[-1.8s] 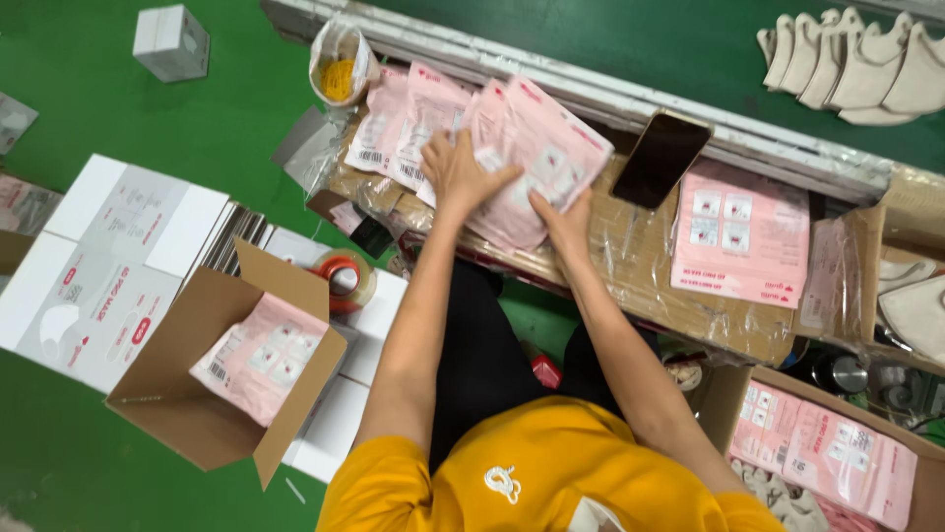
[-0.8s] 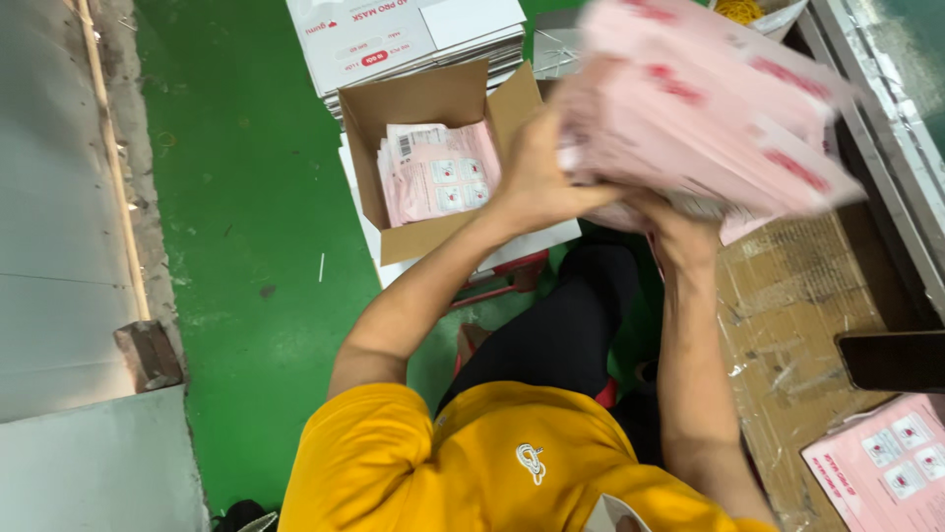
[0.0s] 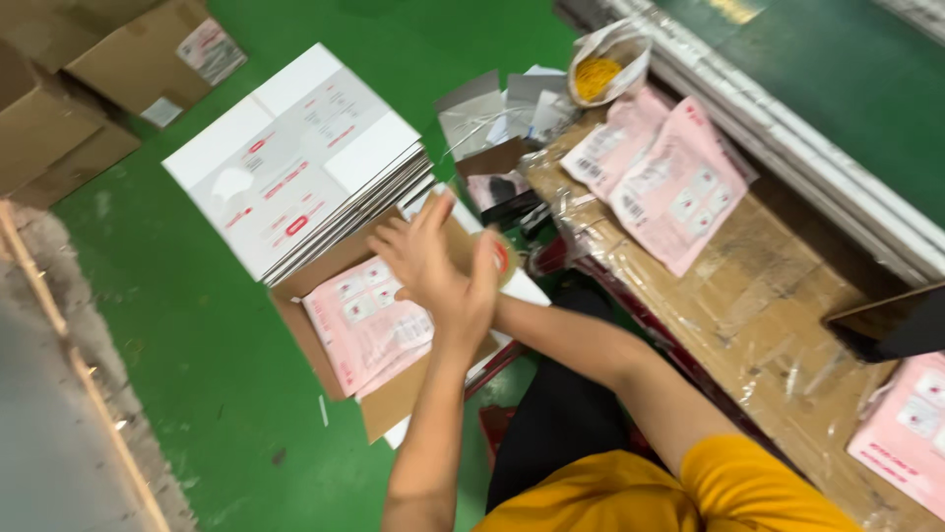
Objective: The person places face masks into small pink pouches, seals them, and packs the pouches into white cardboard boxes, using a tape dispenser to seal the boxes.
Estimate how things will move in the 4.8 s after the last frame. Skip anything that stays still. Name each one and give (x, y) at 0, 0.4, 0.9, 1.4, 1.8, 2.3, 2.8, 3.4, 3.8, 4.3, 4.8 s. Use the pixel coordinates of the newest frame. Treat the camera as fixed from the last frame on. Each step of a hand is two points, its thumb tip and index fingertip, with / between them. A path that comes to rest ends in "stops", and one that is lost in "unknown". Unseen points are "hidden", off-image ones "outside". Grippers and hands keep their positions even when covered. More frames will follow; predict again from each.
bunch of pink mask pouches: (664, 174) (673, 171) (573, 188) (400, 319) (418, 263) (395, 300) (395, 300) hidden hidden hidden hidden
white cardboard mask box: (376, 318) (376, 318) (376, 318) (432, 302) (433, 293) (440, 298) (438, 302) (427, 295) (424, 292) (434, 291) (480, 304)
orange tape dispenser: (499, 259) (499, 259) (499, 259) (499, 259) (499, 259) (499, 259) (499, 259) (499, 259) (499, 259) (517, 244) (555, 251)
left hand: (485, 238)/(447, 206) (667, 136)/(615, 131) (532, 261)/(469, 223) (345, 341)/(316, 320) (422, 318)/(386, 276) (451, 325)/(445, 283) (456, 330)/(396, 278) (409, 310)/(336, 295) (403, 301)/(345, 298) (385, 298)/(343, 291) (444, 266)/(437, 244)
right hand: (393, 305)/(375, 244) (690, 192)/(758, 182) (606, 197)/(600, 140) (418, 293)/(378, 268) (439, 325)/(423, 297) (533, 225)/(533, 205) (460, 306)/(414, 279) (404, 278)/(378, 252) (443, 301)/(423, 267) (523, 294)/(512, 257) (601, 265)/(582, 253)

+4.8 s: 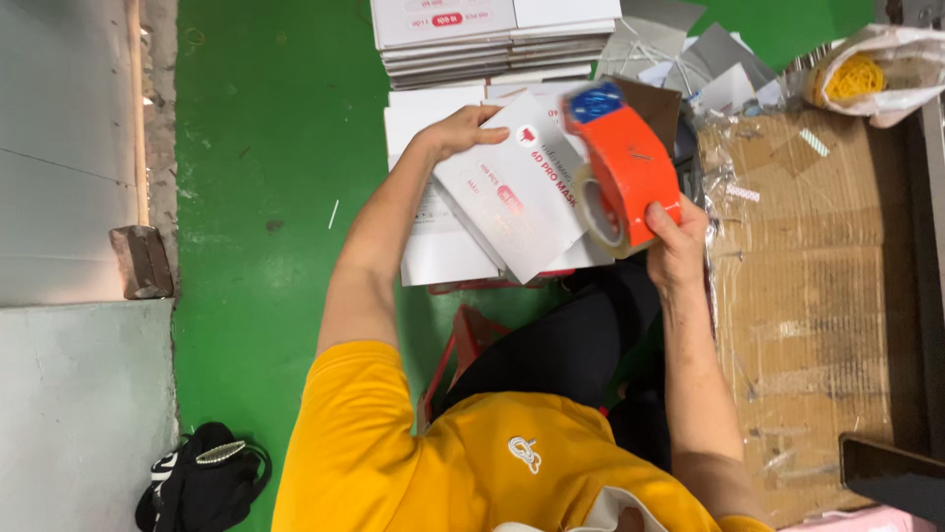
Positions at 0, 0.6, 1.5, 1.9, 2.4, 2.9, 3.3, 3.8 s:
white cardboard mask box: (517, 185) (495, 202) (491, 200) (494, 200) (493, 205) (516, 193) (519, 178) hidden
orange tape dispenser: (620, 170) (539, 186) (524, 180) (525, 182) (531, 184) (595, 329) (604, 305) (718, 321)
left hand: (507, 133)/(512, 113) (501, 103)/(490, 136) (481, 119)/(468, 126) (494, 136)/(472, 126) (475, 145)/(476, 128) (531, 176)/(529, 129) (499, 228)/(530, 185) (655, 51)/(638, 48)
right hand: (654, 204)/(643, 186) (568, 222)/(559, 203) (546, 193)/(539, 189) (545, 188)/(540, 190) (550, 187)/(545, 192) (601, 336)/(610, 331) (595, 318)/(611, 304) (671, 356)/(721, 334)

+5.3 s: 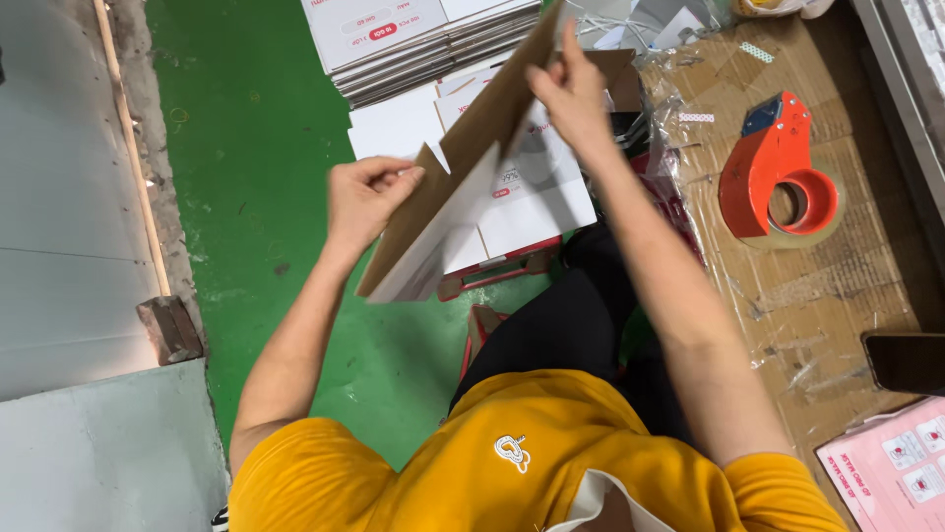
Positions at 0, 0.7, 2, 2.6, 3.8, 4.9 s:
orange tape dispenser: (777, 177) (777, 177) (760, 146) (451, 130) (461, 134) (551, 145)
white cardboard mask box: (461, 177) (453, 153) (470, 162) (478, 182) (486, 188) (457, 141)
left hand: (421, 177)/(423, 158) (420, 242)/(417, 169) (429, 139)/(391, 85) (395, 129)/(409, 120) (410, 176)/(410, 154) (445, 232)/(433, 150)
right hand: (529, 69)/(567, 11) (488, 192)/(483, 117) (774, 178)/(773, 177) (478, 106)/(488, 117) (470, 126)/(484, 128) (532, 172)/(539, 135)

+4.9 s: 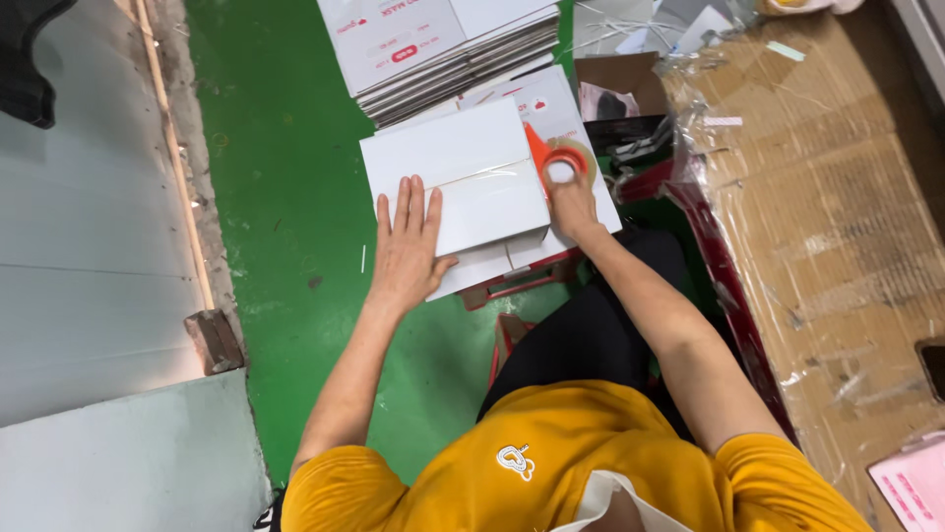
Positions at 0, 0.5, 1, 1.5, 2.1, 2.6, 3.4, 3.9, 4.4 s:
orange tape dispenser: (560, 160) (544, 185) stops
white cardboard mask box: (455, 177) (415, 159) (418, 188) (413, 189) (512, 241) stops
stack of beige face masks: hidden hidden hidden hidden outside outside (904, 382) (929, 375) (886, 371)
left hand: (454, 263)/(434, 185) (419, 258)/(362, 195) (482, 286)/(451, 263) (436, 260)/(442, 235) (721, 246)/(717, 182) outside (802, 399)/(908, 286) (841, 351)/(928, 271) (796, 344)/(834, 257)
right hand: (542, 188)/(546, 150) (547, 126)/(565, 67) (493, 240)/(484, 217) (493, 134)/(505, 118) outside outside (827, 379)/(905, 357) (847, 387)/(938, 378) outside

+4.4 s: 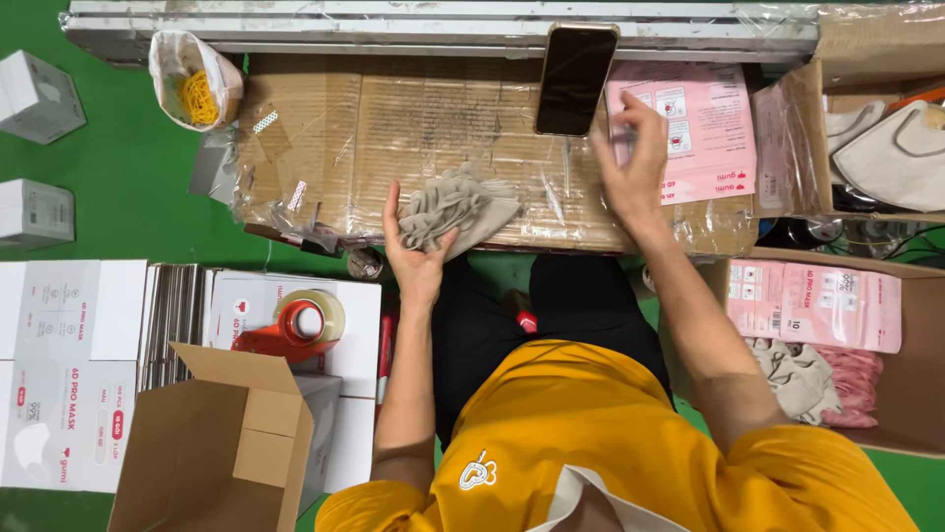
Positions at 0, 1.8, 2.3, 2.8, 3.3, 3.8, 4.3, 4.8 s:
stack of beige face masks: (455, 213) (616, 187) (597, 212) (832, 276) (791, 218) (780, 191) (745, 181) hidden
single pink pouch: (691, 130) (691, 130) (691, 130) (692, 127) (693, 130) (689, 229) (677, 233) (661, 204)
left hand: (461, 229)/(395, 180) (571, 216)/(524, 140) (550, 234)/(564, 202) (711, 193)/(720, 174) (710, 197)/(709, 195) (731, 187)/(749, 113) (692, 211)/(707, 151) (675, 199)/(672, 174)
right hand: (591, 139)/(605, 126) (930, 141)/outside (550, 199)/(624, 114) (785, 292)/(819, 271) (752, 237)/(763, 214) (744, 230)/(786, 192) (731, 223)/(732, 180) (686, 217)/(687, 212)

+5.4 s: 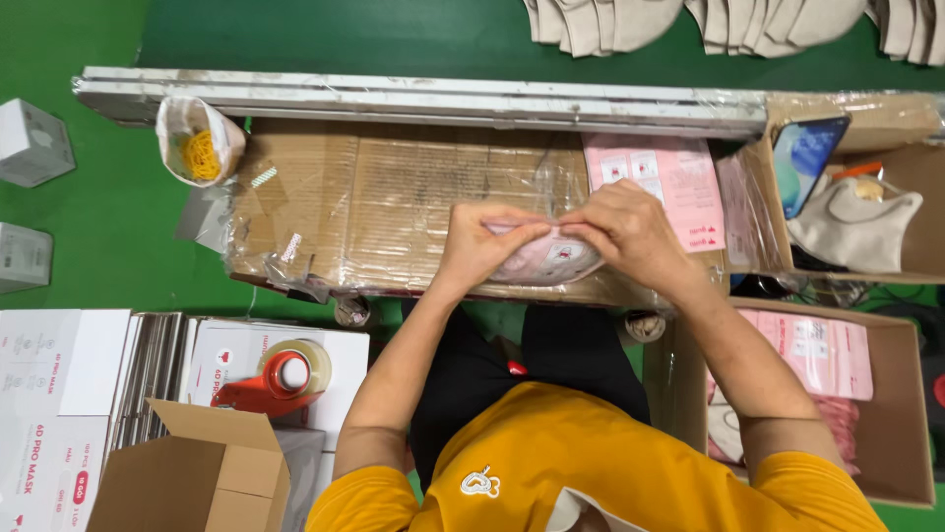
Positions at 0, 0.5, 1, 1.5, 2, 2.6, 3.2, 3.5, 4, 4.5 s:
single pink pouch: (543, 251) (497, 225) (446, 201) (434, 188) (352, 208) (344, 205) stops
stack of beige face masks: (598, 24) (598, 24) (598, 24) (598, 24) outside (521, 117) (512, 224) stops
left hand: (542, 228)/(544, 219) (489, 206)/(488, 199) (433, 175)/(429, 170) (427, 167)/(422, 164) (299, 161)/(299, 164) (468, 182)/(367, 55) (523, 272)/(450, 177) (517, 282)/(446, 181) (520, 296)/(463, 190) (515, 233)/(466, 172)
right hand: (565, 232)/(569, 225) (509, 203)/(520, 198) (454, 169)/(463, 161) (445, 163)/(456, 157) outside (556, 108)/(530, 79) (517, 247)/(525, 185) (519, 244)/(523, 198) (530, 248)/(537, 202) (515, 241)/(526, 198)

